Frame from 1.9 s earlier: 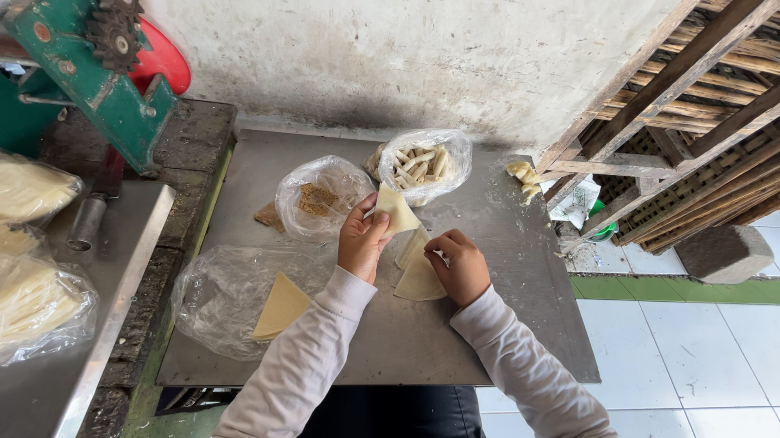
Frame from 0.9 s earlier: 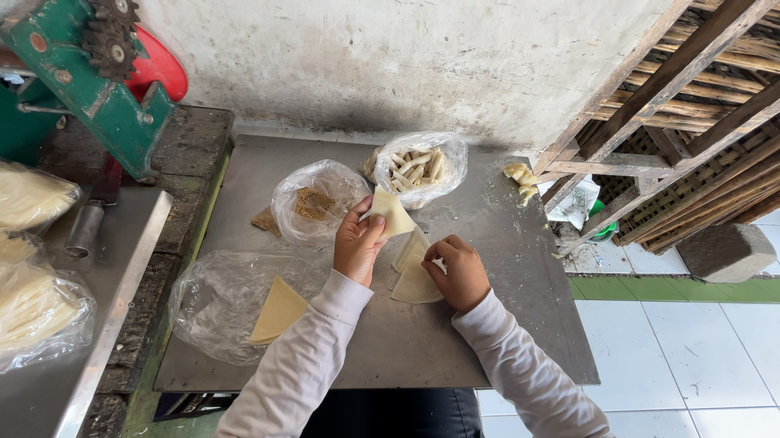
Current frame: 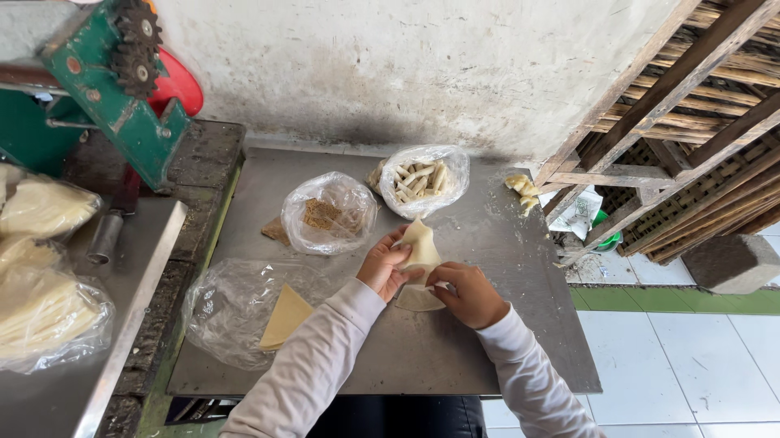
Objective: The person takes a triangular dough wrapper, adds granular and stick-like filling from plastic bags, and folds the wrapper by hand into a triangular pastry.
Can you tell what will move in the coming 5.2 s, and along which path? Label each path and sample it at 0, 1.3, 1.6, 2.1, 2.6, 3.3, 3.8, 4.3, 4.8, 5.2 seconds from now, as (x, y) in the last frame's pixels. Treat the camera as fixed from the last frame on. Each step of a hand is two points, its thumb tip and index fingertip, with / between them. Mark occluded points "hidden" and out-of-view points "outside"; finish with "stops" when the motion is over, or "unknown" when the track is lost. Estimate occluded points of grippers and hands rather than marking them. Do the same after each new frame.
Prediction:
small stack of triangular dough wrappers: (419, 245) (423, 251) (422, 246) (412, 235) (400, 222) stops
thin triangular dough wrapper: (418, 290) (410, 356) (470, 333) (458, 343) (458, 343) (458, 343) (468, 333) (454, 343) (412, 312) (415, 313)
left hand: (408, 244)/(412, 229) (412, 251)/(414, 232) (409, 246)/(410, 229) (400, 237)/(399, 217) (388, 226)/(385, 203) stops
right hand: (434, 291)/(430, 285) (431, 362)/(427, 356) (484, 302)/(480, 291) (448, 290)/(450, 281) (421, 286)/(412, 282) (445, 295)/(440, 287) (471, 294)/(475, 280) (461, 317)/(460, 312) (418, 285)/(422, 276) (429, 288)/(434, 277)

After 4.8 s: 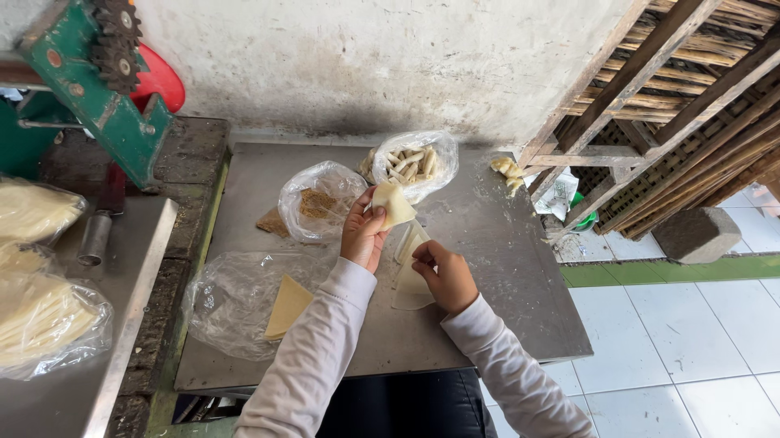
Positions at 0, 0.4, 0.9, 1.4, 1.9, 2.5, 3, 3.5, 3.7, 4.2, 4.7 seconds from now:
small stack of triangular dough wrappers: (392, 204) (395, 206) (393, 208) (394, 207) (417, 217) (433, 227) (420, 225) (395, 211) (395, 211) (399, 213) (445, 241)
thin triangular dough wrapper: hidden hidden hidden hidden hidden hidden (457, 234) (422, 289) (421, 289) (419, 290) (421, 302)
left hand: (383, 209)/(378, 188) (383, 210)/(379, 189) (383, 210)/(378, 190) (384, 210)/(379, 189) (399, 225)/(400, 194) (426, 253)/(422, 207) (417, 230)/(411, 204) (394, 215)/(381, 192) (395, 215)/(383, 192) (397, 218)/(386, 193) (436, 256)/(438, 217)
right hand: (415, 265)/(418, 256) (426, 267)/(430, 256) (443, 290)/(449, 283) (448, 295)/(449, 290) (442, 273)/(452, 253) (438, 246)/(438, 239) (456, 240)/(456, 234) (424, 309)/(413, 293) (422, 309)/(409, 296) (413, 310)/(408, 294) (450, 261)/(454, 248)

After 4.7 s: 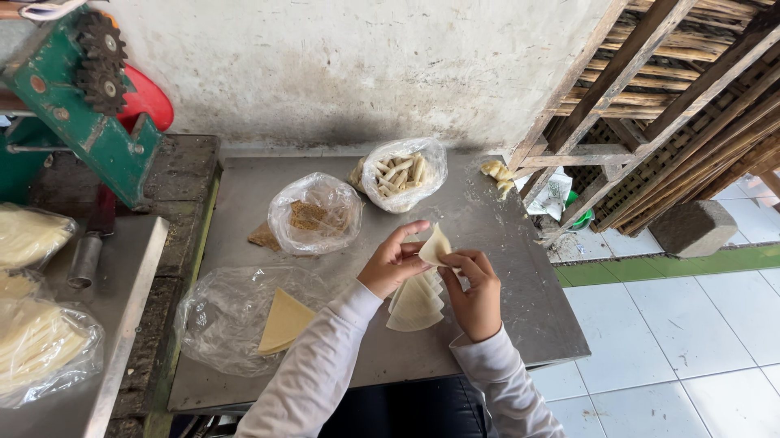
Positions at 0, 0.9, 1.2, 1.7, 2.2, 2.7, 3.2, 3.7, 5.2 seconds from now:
small stack of triangular dough wrappers: (435, 248) (439, 258) (441, 256) (433, 261) (404, 228) (394, 222) (422, 244) (434, 286) (422, 291)
thin triangular dough wrapper: hidden hidden hidden hidden (454, 264) (411, 310) (411, 322) (411, 322) hidden
thin triangular dough wrapper: hidden hidden hidden hidden hidden hidden hidden (453, 279) (412, 337)
left hand: (427, 263)/(427, 224) (435, 278)/(433, 233) (436, 275)/(433, 233) (435, 273)/(433, 233) (402, 235)/(394, 210) (390, 228)/(378, 203) (418, 249)/(410, 221) (440, 283)/(446, 255) (402, 293)/(402, 267)
right hand: (441, 268)/(444, 255) (447, 273)/(439, 272) (447, 269)/(441, 266) (450, 273)/(444, 268) (462, 265)/(457, 256) (418, 335)/(406, 318) (426, 309)/(440, 290) (449, 292)/(448, 279) (448, 315)/(434, 299)

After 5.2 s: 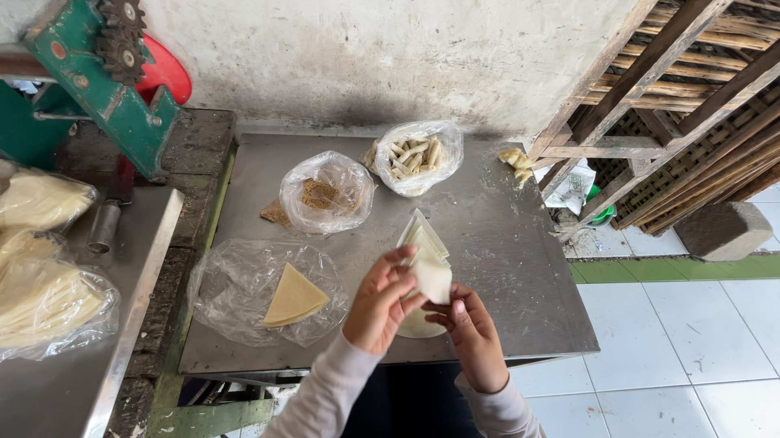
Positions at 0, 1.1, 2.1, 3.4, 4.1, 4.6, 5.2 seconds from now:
small stack of triangular dough wrappers: (431, 277) (418, 312) stops
left hand: (411, 278)/(413, 252) (405, 316)/(398, 291) (403, 324)/(394, 298) (407, 342)/(385, 303) (437, 331)/(405, 248) (440, 324)/(397, 246) (438, 323)/(393, 247)
right hand: (456, 304)/(444, 287) (436, 305)/(434, 293) (433, 320)/(433, 311) (544, 199)/(524, 174) (545, 195)/(523, 178) (464, 292)/(426, 292) (447, 289)/(422, 276)

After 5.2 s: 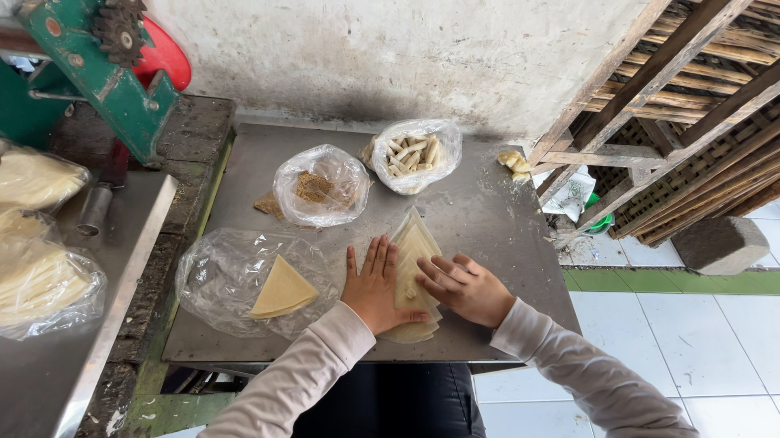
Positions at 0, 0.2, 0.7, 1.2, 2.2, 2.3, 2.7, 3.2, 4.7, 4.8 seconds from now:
right hand: (440, 289)/(416, 274) (441, 293)/(410, 284) (432, 302)/(402, 290) (441, 277)/(406, 264) (442, 244)/(408, 229) (443, 241)/(411, 225) (458, 230)/(419, 222) (445, 249)/(410, 247) (534, 202)/(512, 181) (535, 206)/(512, 186)

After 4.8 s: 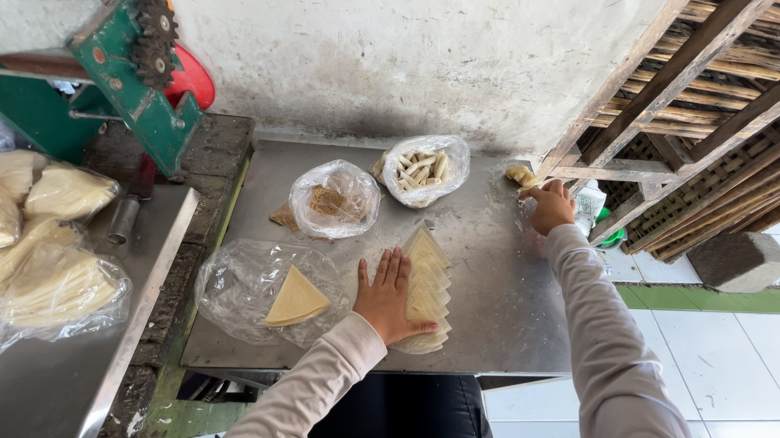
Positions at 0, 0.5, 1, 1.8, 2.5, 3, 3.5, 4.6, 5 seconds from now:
left hand: (439, 329)/(403, 256) (441, 327)/(403, 254) (440, 328)/(402, 254) (440, 328)/(403, 254) (442, 326)/(404, 254) (442, 331)/(404, 257) (442, 333)/(406, 258) (399, 349)/(379, 311) (388, 351)/(376, 317)
right hand: (544, 217)/(521, 197) (460, 249)/(419, 240) (457, 230)/(426, 227) (450, 224)/(421, 216) (457, 249)/(427, 228) (452, 242)/(433, 222) (451, 211)/(442, 205) (365, 211)/(367, 209) (374, 210)/(374, 210)

